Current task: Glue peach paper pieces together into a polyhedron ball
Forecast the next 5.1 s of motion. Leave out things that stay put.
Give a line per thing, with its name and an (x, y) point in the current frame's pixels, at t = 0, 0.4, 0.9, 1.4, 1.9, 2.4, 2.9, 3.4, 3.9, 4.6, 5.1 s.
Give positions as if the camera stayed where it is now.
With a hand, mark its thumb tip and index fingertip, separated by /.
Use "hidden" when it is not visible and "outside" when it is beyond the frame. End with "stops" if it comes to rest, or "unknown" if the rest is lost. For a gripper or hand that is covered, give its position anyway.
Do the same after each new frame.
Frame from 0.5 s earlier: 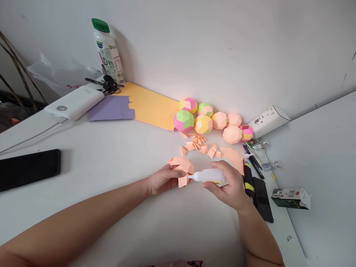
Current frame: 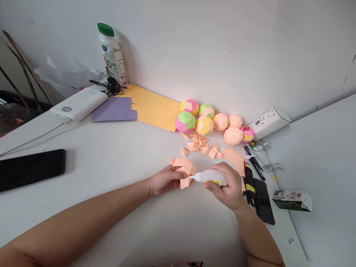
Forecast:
white glue bottle: (211, 177) (211, 178) (212, 178) (213, 175) (221, 150) (222, 149) (224, 148) (218, 151) (203, 158) (197, 162) (219, 165)
half-built peach paper polyhedron: (184, 171) (184, 171) (184, 171) (184, 171) (184, 171) (185, 169) (183, 166) (182, 165) (180, 161) stops
small folded peach paper piece: (213, 152) (213, 152) (213, 152) (213, 152) (213, 152) (213, 152) (215, 154) (213, 154) (199, 170) (195, 169) (195, 170)
left hand: (189, 175)/(192, 174) (189, 176)/(192, 173) (189, 176)/(191, 174) (189, 176)/(193, 174) (189, 174)/(190, 174) (188, 170)/(193, 168) (187, 167)/(192, 165) (187, 167)/(192, 163) (184, 163)/(189, 161) (184, 163)/(191, 162) (185, 165)/(190, 164)
right hand: (204, 185)/(211, 169) (205, 184)/(211, 171) (204, 184)/(210, 172) (206, 178)/(212, 168) (230, 151)/(223, 150) (229, 146)/(223, 150) (230, 146)/(227, 152) (223, 147)/(223, 151) (210, 158)/(210, 156) (205, 161)/(204, 161) (215, 163)/(220, 160)

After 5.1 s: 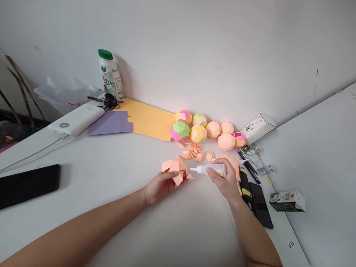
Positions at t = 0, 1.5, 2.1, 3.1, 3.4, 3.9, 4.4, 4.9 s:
white glue bottle: (211, 170) (209, 176) (209, 176) (212, 176) (213, 168) (214, 160) (212, 158) (216, 163)
small folded peach paper piece: (190, 177) (190, 179) (190, 179) (191, 179) (190, 182) (188, 184) (189, 187) (188, 184)
right hand: (208, 168)/(213, 165) (201, 176)/(206, 173) (200, 176)/(206, 173) (203, 175)/(208, 172) unknown

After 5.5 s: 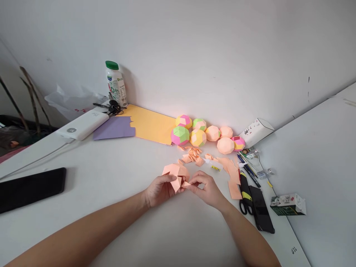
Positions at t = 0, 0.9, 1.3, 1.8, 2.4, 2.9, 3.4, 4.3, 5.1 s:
small folded peach paper piece: (186, 185) (193, 177) (187, 183) stops
right hand: (188, 186)/(189, 188) (196, 177)/(194, 178) (190, 185)/(189, 186) (188, 184)/(185, 185) (188, 183)/(185, 184) stops

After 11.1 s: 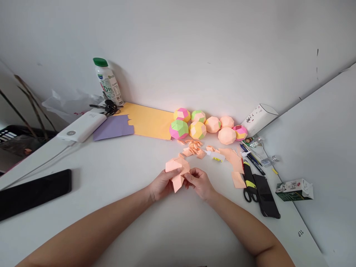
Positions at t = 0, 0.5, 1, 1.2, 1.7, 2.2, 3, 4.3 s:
half-built peach paper polyhedron: (177, 171) (178, 171) (178, 171) (178, 171) (178, 171) (178, 169) (183, 167) (191, 186)
left hand: (183, 168)/(187, 174) (183, 168)/(188, 172) (183, 168)/(187, 173) (183, 168)/(187, 173) (183, 168)/(187, 173) (181, 167)/(187, 172) (186, 174)/(189, 169) (186, 179)/(184, 177)
right hand: (187, 174)/(188, 178) (187, 174)/(190, 177) (187, 174)/(190, 178) (187, 174)/(190, 178) (187, 174)/(190, 178) (188, 172)/(191, 173) (195, 170)/(196, 165) (200, 163)/(188, 168)

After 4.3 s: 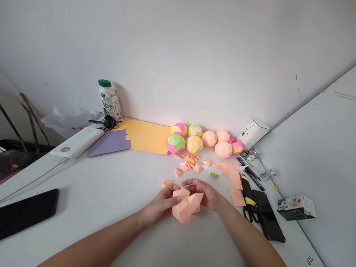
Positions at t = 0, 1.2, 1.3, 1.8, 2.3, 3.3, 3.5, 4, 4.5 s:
right hand: (196, 180)/(183, 185) (187, 197)/(187, 191) (188, 194)/(190, 193) (188, 189)/(192, 192) stops

